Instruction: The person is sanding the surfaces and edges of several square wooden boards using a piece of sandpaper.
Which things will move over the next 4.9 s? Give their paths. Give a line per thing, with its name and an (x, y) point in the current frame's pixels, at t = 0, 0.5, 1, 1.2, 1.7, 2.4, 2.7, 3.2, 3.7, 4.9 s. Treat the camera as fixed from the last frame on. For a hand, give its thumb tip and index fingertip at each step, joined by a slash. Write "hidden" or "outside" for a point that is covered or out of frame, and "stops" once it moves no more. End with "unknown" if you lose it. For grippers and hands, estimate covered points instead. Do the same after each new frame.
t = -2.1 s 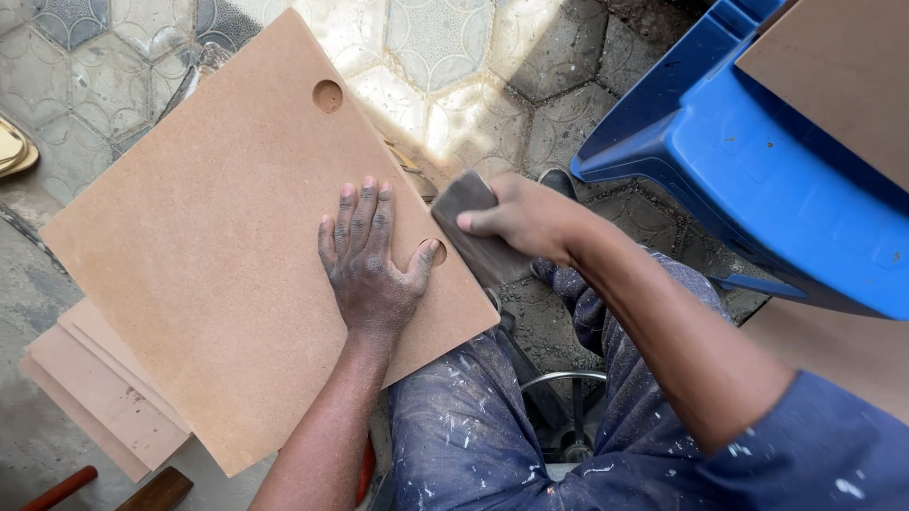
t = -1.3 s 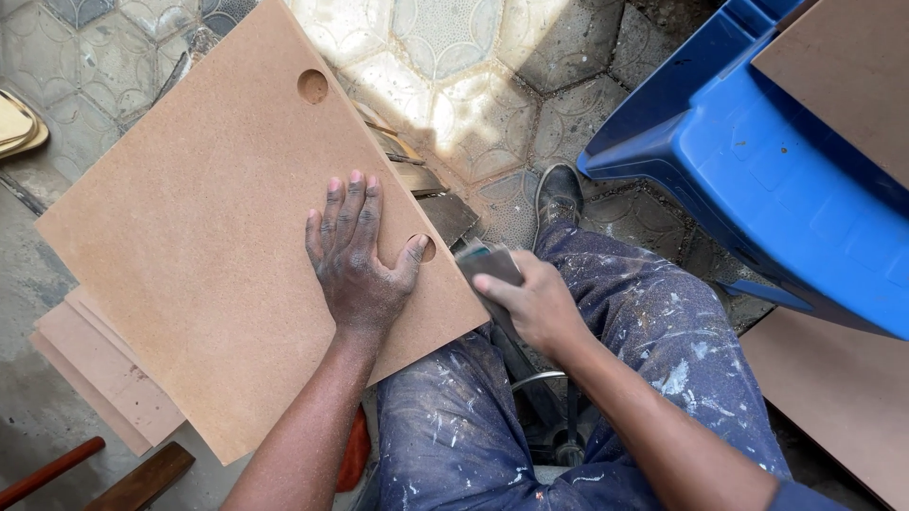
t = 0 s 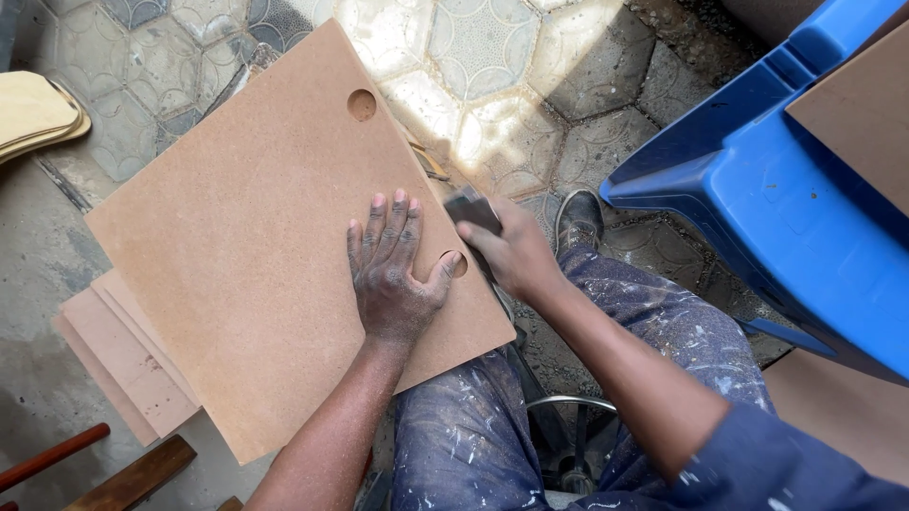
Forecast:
square brown wooden board with two round holes: (295, 241) (298, 241) (290, 240) (292, 245) (297, 246) (310, 223) (298, 232) (276, 250) (293, 226) (310, 222)
folded dark sandpaper: (474, 220) (474, 222) (497, 253) (460, 189) (572, 287) (473, 295) (479, 284) (384, 351) (359, 379) (309, 266)
left hand: (460, 257)/(419, 203) (461, 257)/(421, 202) (459, 260)/(419, 204) (460, 256)/(420, 204) (461, 176)/(412, 135) (449, 298)/(437, 268) (409, 342)/(382, 312) (349, 385)/(280, 398) (320, 380)/(322, 376) (257, 315)/(241, 301)
right hand: (457, 226)/(469, 224) (460, 224)/(468, 230) (481, 258)/(499, 270) (438, 188)/(462, 202) (549, 289)/(568, 276) (491, 331)/(462, 294) (492, 320)/(463, 277) (378, 379)/(372, 339) (328, 418)/(326, 356) (286, 289)/(274, 236)

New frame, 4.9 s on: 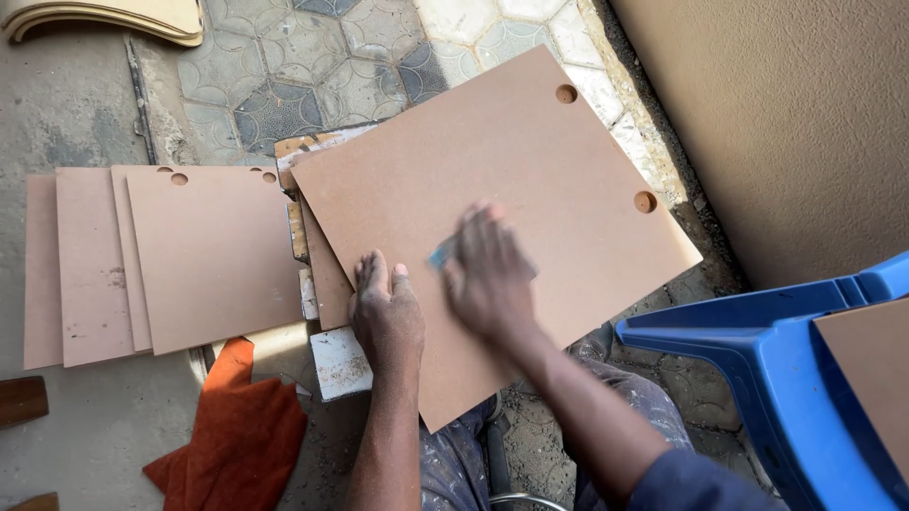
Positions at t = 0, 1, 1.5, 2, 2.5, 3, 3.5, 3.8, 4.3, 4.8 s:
square brown wooden board with two round holes: (494, 220) (494, 215) (491, 211) (495, 216) (497, 213) (480, 229) (491, 228) (493, 218) (470, 250) (467, 231)
folded dark sandpaper: (480, 253) (455, 181) (485, 142) (376, 216) (381, 162) (471, 294) (470, 343) (453, 360) (471, 415) (376, 291)
left hand: (397, 270)/(375, 252) (357, 207)/(317, 194) (364, 199)/(308, 191) (302, 223)/(280, 200) (305, 226)/(285, 203) (417, 371)/(392, 338) (422, 369)/(434, 359) (417, 363)/(438, 361) (352, 433)/(413, 394) (447, 402)/(437, 384)
right hand: (447, 261)/(467, 215) (424, 179)/(448, 141) (440, 144)/(453, 122) (349, 261)/(326, 230) (345, 192)/(347, 150) (447, 310)/(433, 287) (473, 335)/(481, 310) (446, 399)/(425, 373) (443, 467)/(410, 427) (340, 338)/(319, 294)

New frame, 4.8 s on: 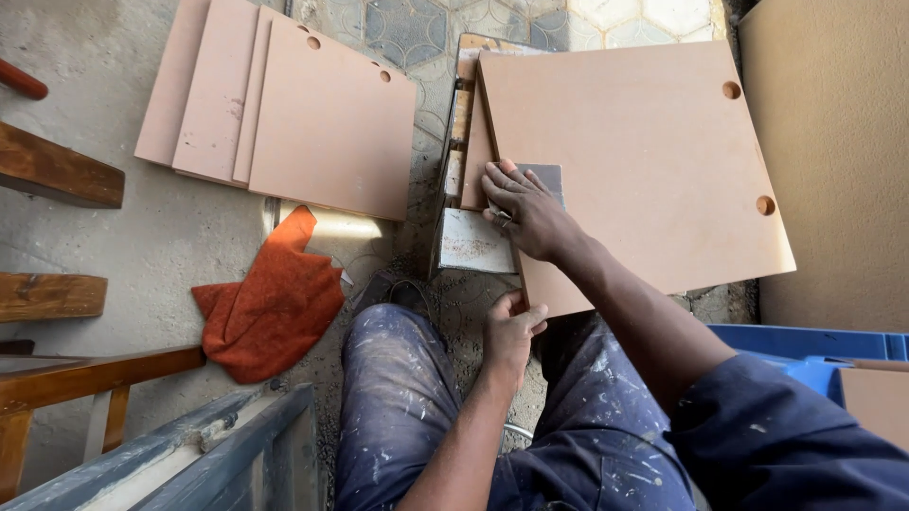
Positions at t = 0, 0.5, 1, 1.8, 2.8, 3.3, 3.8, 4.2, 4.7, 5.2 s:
square brown wooden board with two round holes: (632, 168) (626, 163) (626, 163) (629, 162) (655, 197) (717, 288) (844, 343) outside outside outside
folded dark sandpaper: (531, 190) (545, 227) (554, 212) (536, 161) (597, 272) (685, 367) (895, 430) outside outside outside
left hand: (549, 307)/(538, 292) (560, 320)/(548, 281) (524, 240)/(514, 219) (527, 229)/(523, 217) (552, 255)/(542, 251) (679, 351)/(691, 361) (865, 389)/(844, 379) outside outside outside
right hand: (483, 219)/(478, 176) (510, 257)/(492, 222) (511, 235)/(497, 208) (486, 180)/(482, 156) (534, 263)/(545, 233) (660, 364)/(655, 317) (874, 450)/(883, 392) outside outside outside

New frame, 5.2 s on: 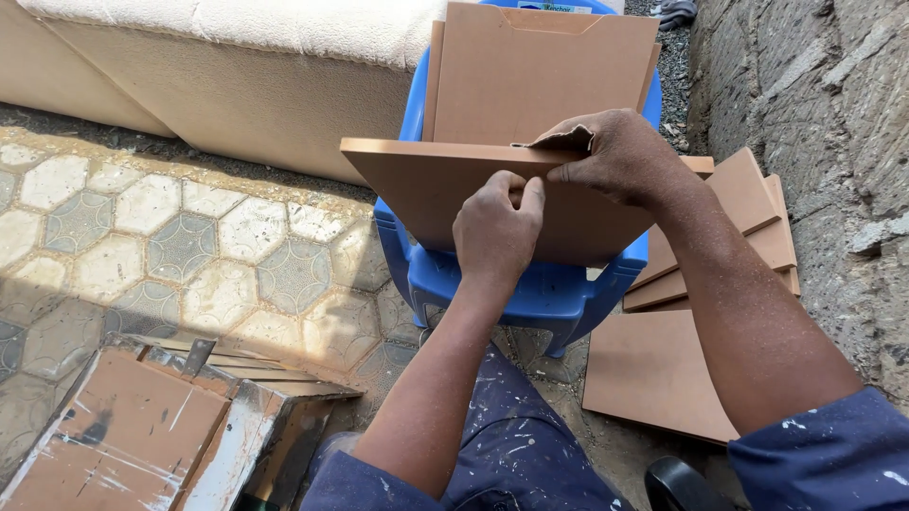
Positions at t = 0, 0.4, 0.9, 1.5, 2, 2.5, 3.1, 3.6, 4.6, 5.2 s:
square brown wooden board with two round holes: (523, 192) (525, 172) (524, 178) (509, 223) (518, 240) (517, 259) (496, 251) (493, 251) (489, 247) (488, 238)
folded dark sandpaper: (561, 141) (560, 110) (574, 107) (556, 179) (604, 173) (678, 274) (568, 322) (541, 361) (635, 340) (762, 255)
left hand: (540, 182)/(528, 186) (485, 170)/(488, 109) (540, 199)/(546, 136) (393, 218)/(346, 166) (493, 254)/(489, 212) (576, 268)/(587, 241) (562, 262)/(577, 233) (560, 261)/(577, 232) (640, 265)/(626, 243) (651, 255)/(624, 246)
right hand: (543, 168)/(531, 139) (550, 110)/(545, 105) (558, 99)/(556, 96) (546, 175)/(548, 171) (609, 157)/(609, 160) (648, 280)/(673, 282) (565, 332)/(581, 330) (532, 370)/(552, 372) (624, 316)/(639, 313) (726, 273)/(764, 233)

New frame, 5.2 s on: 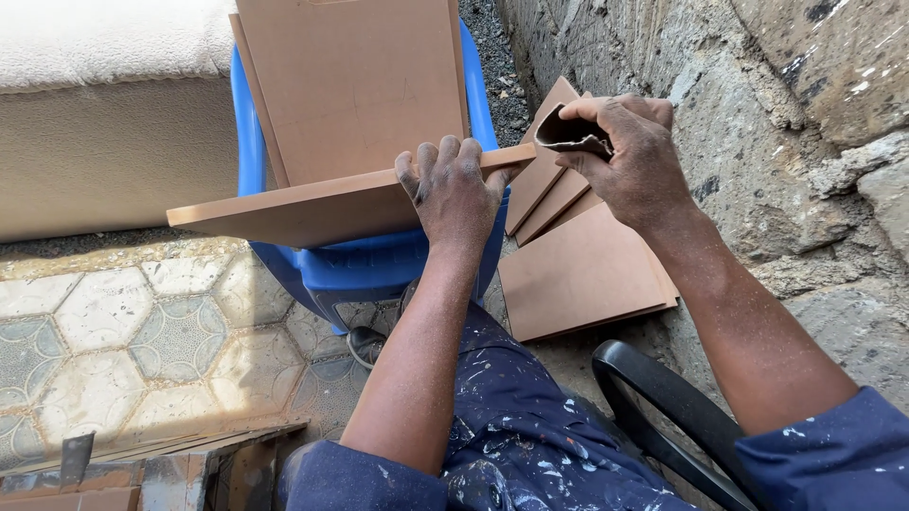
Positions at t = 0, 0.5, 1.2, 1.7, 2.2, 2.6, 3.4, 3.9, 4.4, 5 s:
folded dark sandpaper: (571, 135) (515, 154) (564, 135) (524, 144) (492, 157) (507, 156) (537, 147) (512, 142) (441, 165) (450, 163)
left hand: (500, 171)/(475, 169) (484, 165)/(475, 172) (494, 169)/(476, 170) (488, 165)/(472, 169) (493, 155)/(475, 171) (493, 169)/(474, 170) (478, 179)/(441, 158) (450, 180)/(416, 170) (432, 169)/(419, 184) (430, 170)/(414, 171)
right hand: (553, 160)/(565, 116) (505, 156)/(502, 149) (554, 148)/(553, 128) (520, 154)/(518, 137) (487, 161)/(486, 157) (500, 162)/(501, 148) (531, 157)/(531, 138) (510, 151)/(507, 132) (432, 167)/(438, 158) (470, 195)/(451, 128)

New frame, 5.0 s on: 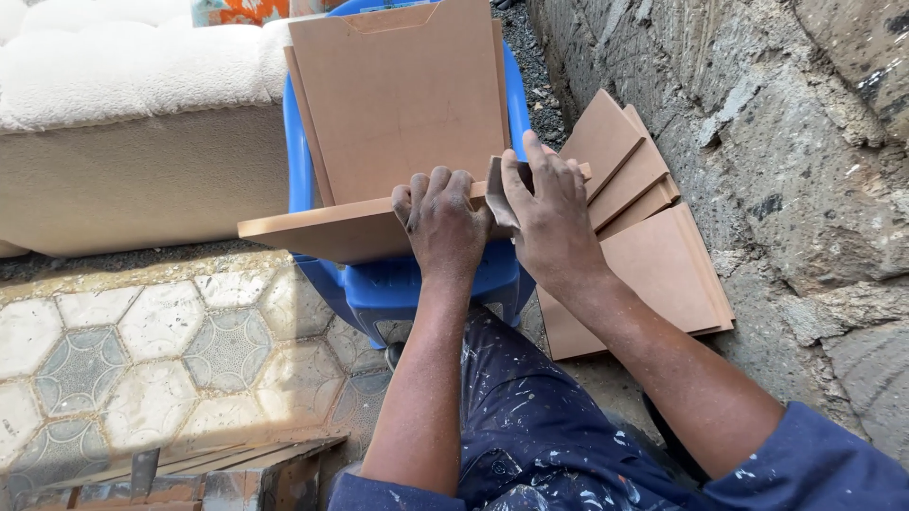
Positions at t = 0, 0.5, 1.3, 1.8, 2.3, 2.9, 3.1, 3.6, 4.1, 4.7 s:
square brown wooden board with two round holes: (412, 220) (411, 219) (410, 231) (417, 230) (417, 232) (423, 233) (425, 233) (429, 233) (430, 230) (431, 243)
folded dark sandpaper: (504, 192) (609, 190) (611, 163) (600, 206) (542, 230) (482, 242) (558, 220) (537, 225) (578, 210) (409, 270)
left hand: (481, 197)/(467, 199) (491, 202)/(466, 190) (472, 208)/(468, 202) (486, 222)/(468, 205) (480, 218)/(462, 194) (412, 230)/(382, 221) (420, 236)/(384, 226) (422, 232)/(390, 229) (401, 231)/(390, 218) (364, 248)/(325, 247)
right hand: (524, 223)/(507, 158) (595, 213)/(572, 170) (627, 180)/(609, 161) (583, 230)/(558, 188) (531, 246)/(498, 222) (459, 263)/(432, 238) (542, 239)/(516, 215) (520, 242)/(490, 213) (559, 241)/(568, 188) (400, 297)/(358, 272)

